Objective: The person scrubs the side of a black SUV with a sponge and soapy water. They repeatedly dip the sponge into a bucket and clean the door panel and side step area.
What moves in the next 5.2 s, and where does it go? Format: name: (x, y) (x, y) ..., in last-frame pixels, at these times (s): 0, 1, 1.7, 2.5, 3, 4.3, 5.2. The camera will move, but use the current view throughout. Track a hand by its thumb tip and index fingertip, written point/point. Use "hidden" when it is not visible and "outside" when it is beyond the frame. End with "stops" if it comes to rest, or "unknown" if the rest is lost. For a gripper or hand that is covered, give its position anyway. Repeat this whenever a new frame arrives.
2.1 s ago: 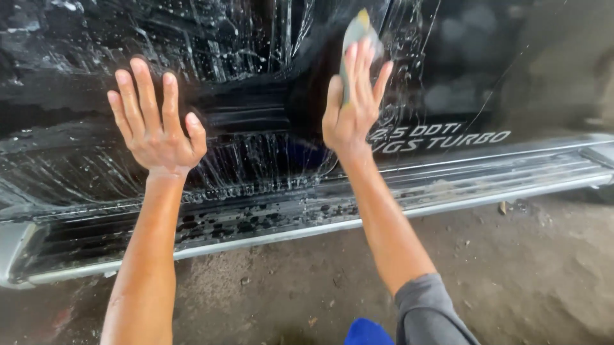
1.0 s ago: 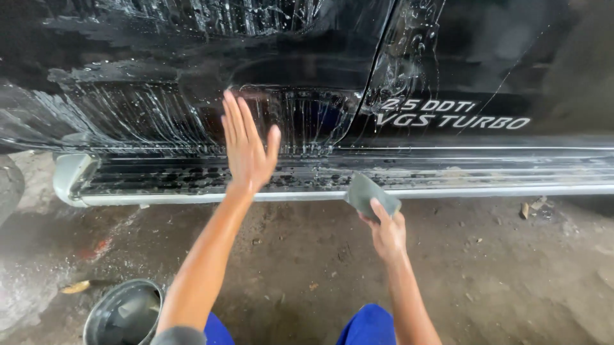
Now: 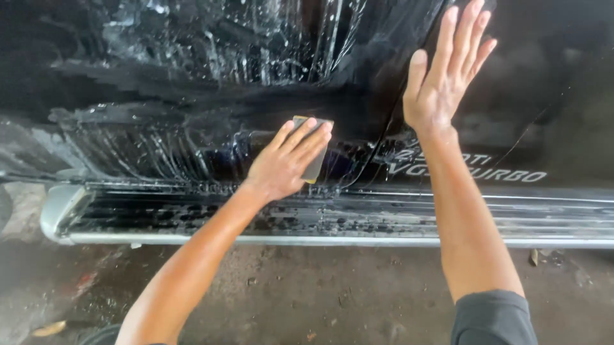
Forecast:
gray and yellow sponge pad: (311, 149) (296, 108) (140, 83) (87, 95) (160, 101) (174, 110) (93, 76)
left hand: (318, 177)/(341, 129) (318, 130)/(318, 78) (180, 102)/(160, 72) (121, 92)/(62, 71) (204, 112)/(169, 91) (194, 135)/(205, 109) (119, 96)/(117, 79)
right hand: (421, 48)/(455, 10) (426, 55)/(462, 15) (338, 69)/(361, 27) (343, 73)/(367, 30) (334, 72)/(358, 31) (345, 72)/(369, 30) (349, 75)/(371, 35)

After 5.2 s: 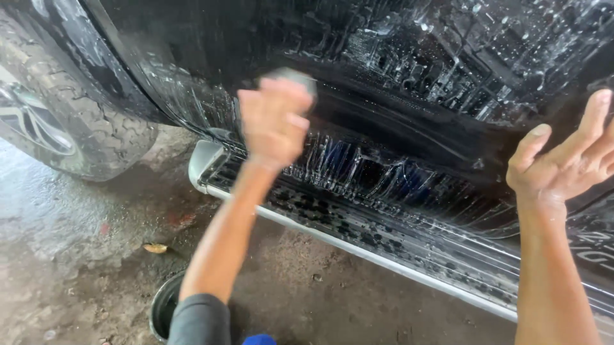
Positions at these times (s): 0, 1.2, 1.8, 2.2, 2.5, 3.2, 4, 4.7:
gray and yellow sponge pad: (291, 91) (303, 106) (288, 98) (306, 111) (276, 73) (271, 61) (345, 110) (342, 117)
left hand: (302, 111)/(308, 96) (327, 127)/(307, 101) (295, 117)/(284, 92) (312, 127)/(306, 103) (310, 95)/(286, 70) (285, 81)/(274, 54) (360, 135)/(358, 112) (374, 142)/(376, 129)
right hand: (545, 140)/(602, 105) (554, 149)/outside (559, 151)/outside (554, 145)/(612, 119) (555, 149)/outside (561, 147)/outside (561, 153)/outside (575, 168)/(598, 141)

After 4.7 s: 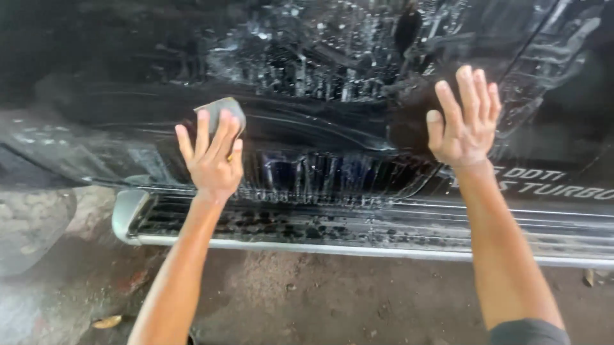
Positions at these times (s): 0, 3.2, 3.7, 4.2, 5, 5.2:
gray and yellow sponge pad: (222, 120) (43, 167) hidden hidden hidden hidden
left hand: (261, 135)/(259, 122) (67, 164)/(36, 148) unknown
right hand: (437, 108)/(443, 81) (420, 104)/(468, 82) (422, 101)/(473, 80) (421, 105)/(471, 88) (421, 100)/(466, 78) (420, 104)/(465, 81)

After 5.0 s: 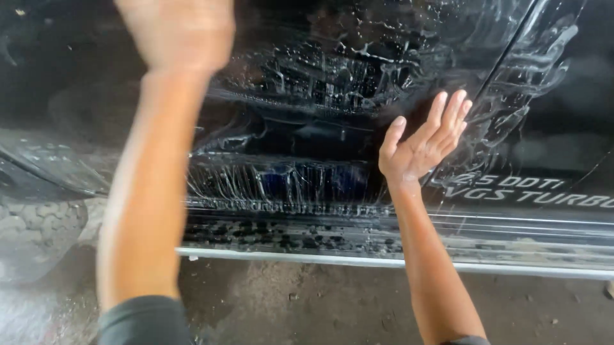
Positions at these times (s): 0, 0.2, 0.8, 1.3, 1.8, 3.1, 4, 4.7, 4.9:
gray and yellow sponge pad: hidden hidden (112, 44) (76, 76) (72, 90) (429, 117) (431, 81) (333, 55) (331, 58)
left hand: outside/(226, 15) (135, 22)/(79, 9) (160, 58)/(107, 41) (123, 84)/(73, 76) (113, 92)/(62, 90) (191, 81)/(144, 48) (187, 85)/(143, 55) (176, 84)/(131, 52) (176, 87)/(131, 56)
right hand: (404, 119)/(447, 98) (403, 123)/(446, 101) (408, 125)/(445, 102) (407, 127)/(440, 103) (402, 127)/(439, 105) (389, 131)/(424, 92) (392, 109)/(423, 71) (290, 80)/(337, 27) (305, 88)/(326, 29)

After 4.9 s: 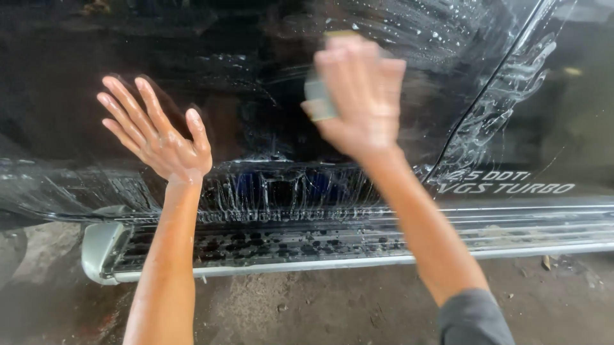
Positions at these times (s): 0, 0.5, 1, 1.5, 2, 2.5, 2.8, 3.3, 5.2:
gray and yellow sponge pad: (338, 75) (397, 46) (464, 33) (524, 28) (510, 30) (528, 28) (315, 9) (273, 20) (302, 17)
right hand: (313, 104)/(331, 48) (369, 73)/(399, 19) (440, 44)/outside (472, 59)/(495, 17) (462, 42)/outside (468, 41)/(484, 3) (307, 20)/outside (258, 35)/outside (312, 33)/(304, 3)

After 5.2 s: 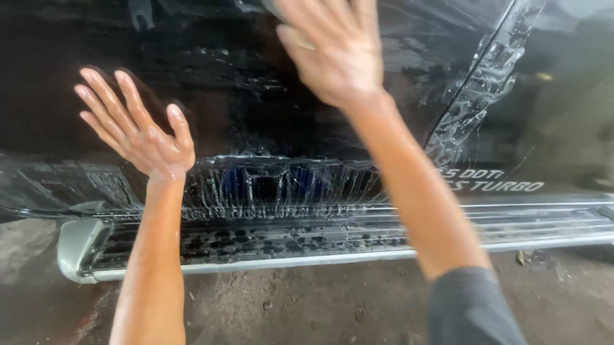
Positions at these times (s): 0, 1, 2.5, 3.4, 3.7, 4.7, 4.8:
gray and yellow sponge pad: (293, 11) (272, 53) (372, 115) (404, 139) (268, 135) (306, 86) (210, 74)
left hand: (168, 106)/(118, 72) (161, 107)/(109, 75) (149, 109)/(96, 79) (155, 112)/(103, 80) (152, 111)/(99, 79) (147, 115)/(93, 85) (149, 115)/(96, 85)
right hand: (303, 27)/outside (257, 88)/(259, 50) (341, 136)/(346, 112) (386, 155)/(386, 138) (271, 171)/(266, 139) (290, 114)/(290, 83) (236, 111)/(215, 71)

